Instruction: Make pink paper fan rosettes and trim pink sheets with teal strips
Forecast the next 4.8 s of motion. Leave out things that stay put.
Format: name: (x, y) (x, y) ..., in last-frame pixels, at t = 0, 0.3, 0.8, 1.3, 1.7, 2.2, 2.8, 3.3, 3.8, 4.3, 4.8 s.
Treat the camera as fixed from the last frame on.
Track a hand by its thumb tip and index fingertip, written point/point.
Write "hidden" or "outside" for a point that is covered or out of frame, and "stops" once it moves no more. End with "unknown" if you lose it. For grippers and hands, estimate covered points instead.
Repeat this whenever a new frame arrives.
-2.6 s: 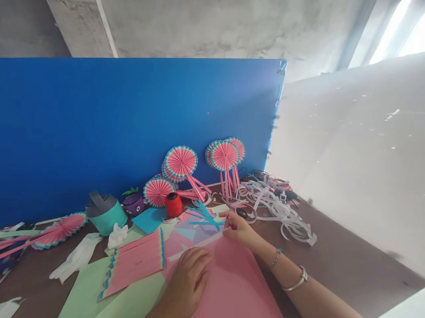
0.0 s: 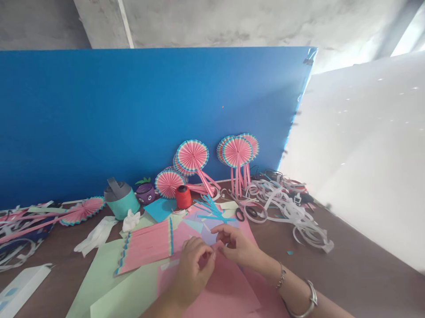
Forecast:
pink paper sheet: (212, 286) (213, 287) (213, 287) (213, 287) (213, 287) (214, 287) (211, 279) (212, 256) (222, 279) stops
white tape backing strip: (214, 247) (214, 248) (214, 250) hidden hidden hidden (203, 242) (134, 222) (155, 223) (159, 222) (182, 223)
left hand: (212, 252)/(212, 262) (211, 253)/(212, 262) (212, 252)/(211, 264) (211, 254)/(211, 264) (210, 253)/(210, 263) (210, 254)/(210, 263) (197, 243)/(195, 252) (125, 223)/(121, 226) (178, 225)/(172, 213) (172, 221)/(173, 222) (196, 242)/(200, 238)
right hand: (218, 251)/(210, 235) (220, 254)/(210, 236) (218, 255)/(209, 237) (216, 255)/(209, 238) (216, 255)/(209, 239) (215, 255)/(209, 239) (226, 241)/(217, 226) (241, 232)/(232, 217) (236, 217)/(235, 221) (230, 224)/(235, 231) (233, 228)/(237, 234)

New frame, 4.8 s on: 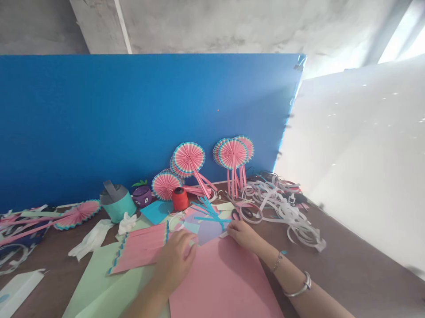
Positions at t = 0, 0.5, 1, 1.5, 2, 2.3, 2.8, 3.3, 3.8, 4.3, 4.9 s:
left hand: (192, 243)/(197, 239) (206, 263)/(211, 263) (205, 264)/(211, 263) (205, 264)/(211, 263) (205, 267)/(211, 263) stops
right hand: (229, 230)/(233, 235) (232, 231)/(234, 237) (233, 233)/(230, 236) (233, 234)/(229, 236) (233, 234)/(230, 236) (233, 235)/(230, 232) (224, 229)/(231, 212) (228, 225)/(230, 209) (231, 222)/(226, 224) (228, 236)/(223, 239) (226, 234)/(224, 239)

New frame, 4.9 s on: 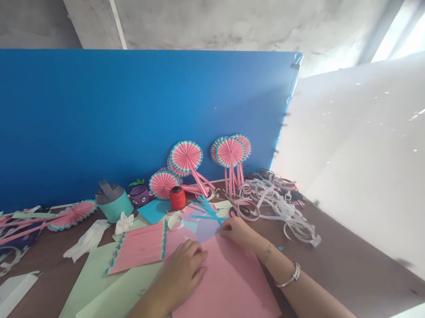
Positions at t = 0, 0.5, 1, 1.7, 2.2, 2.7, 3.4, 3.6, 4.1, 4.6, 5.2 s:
left hand: (203, 267)/(210, 260) (203, 267)/(210, 260) (203, 266)/(210, 260) (203, 267)/(210, 260) (204, 266)/(211, 259) (203, 267)/(211, 258) (194, 261)/(199, 239) (195, 262)/(199, 239) (191, 260)/(203, 238) (190, 249)/(203, 239) (194, 258)/(205, 261)
right hand: (224, 232)/(222, 237) (225, 232)/(223, 238) (224, 232)/(223, 238) (225, 234)/(222, 238) (224, 231)/(223, 237) (249, 204)/(246, 208) (235, 211)/(233, 216) (229, 222)/(226, 223) (226, 229)/(225, 232) (232, 231)/(223, 221) (236, 228)/(236, 222)

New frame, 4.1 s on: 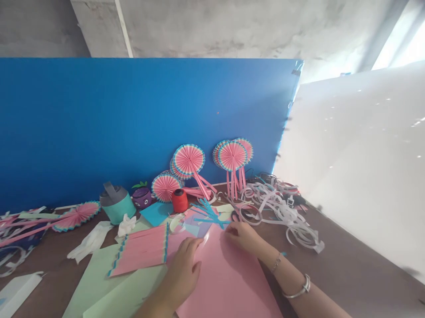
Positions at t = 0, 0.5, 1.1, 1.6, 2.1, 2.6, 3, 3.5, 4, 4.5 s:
pink paper sheet: (222, 277) (223, 277) (219, 278) (215, 279) (206, 280) stops
teal paper strip: (212, 221) (212, 221) (212, 221) (211, 221) (192, 228) (193, 232) (195, 235) (195, 236) (195, 240) (196, 240)
left hand: (192, 264)/(205, 242) (192, 253)/(205, 242) (196, 262)/(207, 266) (197, 271)/(210, 274) (175, 234)/(180, 218) (177, 233)/(184, 228) (181, 231)/(180, 239) (178, 234)/(179, 241) (179, 235)/(180, 243) (179, 236)/(181, 244)
right hand: (228, 233)/(227, 236) (233, 235)/(225, 226) (238, 233)/(238, 227) (231, 223)/(226, 226) (214, 228)/(215, 229) (214, 236)/(216, 234) (216, 235)/(217, 234) (217, 237)/(215, 237) (219, 242)/(215, 242) (221, 242)/(215, 242)

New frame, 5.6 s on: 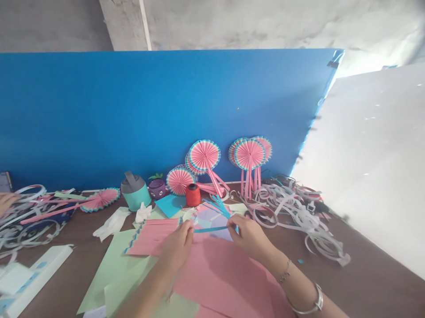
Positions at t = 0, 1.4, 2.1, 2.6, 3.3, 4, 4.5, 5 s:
left hand: (190, 229)/(194, 234) (192, 234)/(195, 239) (187, 232)/(189, 237) (186, 234)/(188, 238) stops
right hand: (233, 229)/(229, 232) (240, 236)/(234, 242) (234, 232)/(226, 228) (235, 233)/(227, 228) (235, 234)/(226, 229) (236, 235)/(226, 229) (237, 236)/(227, 229) (241, 234)/(230, 230)

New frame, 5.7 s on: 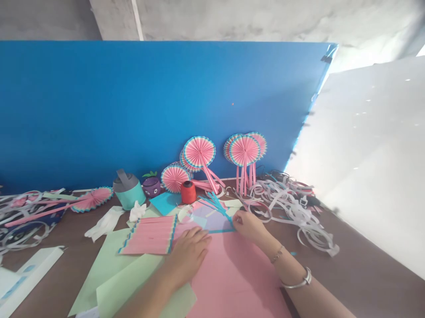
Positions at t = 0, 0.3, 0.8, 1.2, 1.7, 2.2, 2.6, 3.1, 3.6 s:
teal paper strip: (215, 231) (214, 232) (212, 231) (213, 233) (209, 234) (206, 235) (203, 236) (198, 242) (197, 243)
left hand: (206, 249)/(214, 240) (205, 249)/(215, 241) (203, 248)/(212, 247) (203, 252)/(213, 252) (212, 258)/(217, 260) (208, 255)/(210, 260) (212, 265)/(220, 258) (211, 262)/(219, 263) (210, 262)/(219, 263)
right hand: (239, 223)/(234, 223) (231, 225)/(237, 219) (242, 216)/(235, 217) (241, 214)/(234, 214) (227, 219)/(219, 213) (240, 213)/(232, 208) (239, 206)/(232, 200) (239, 205)/(228, 203) (230, 231)/(221, 233)

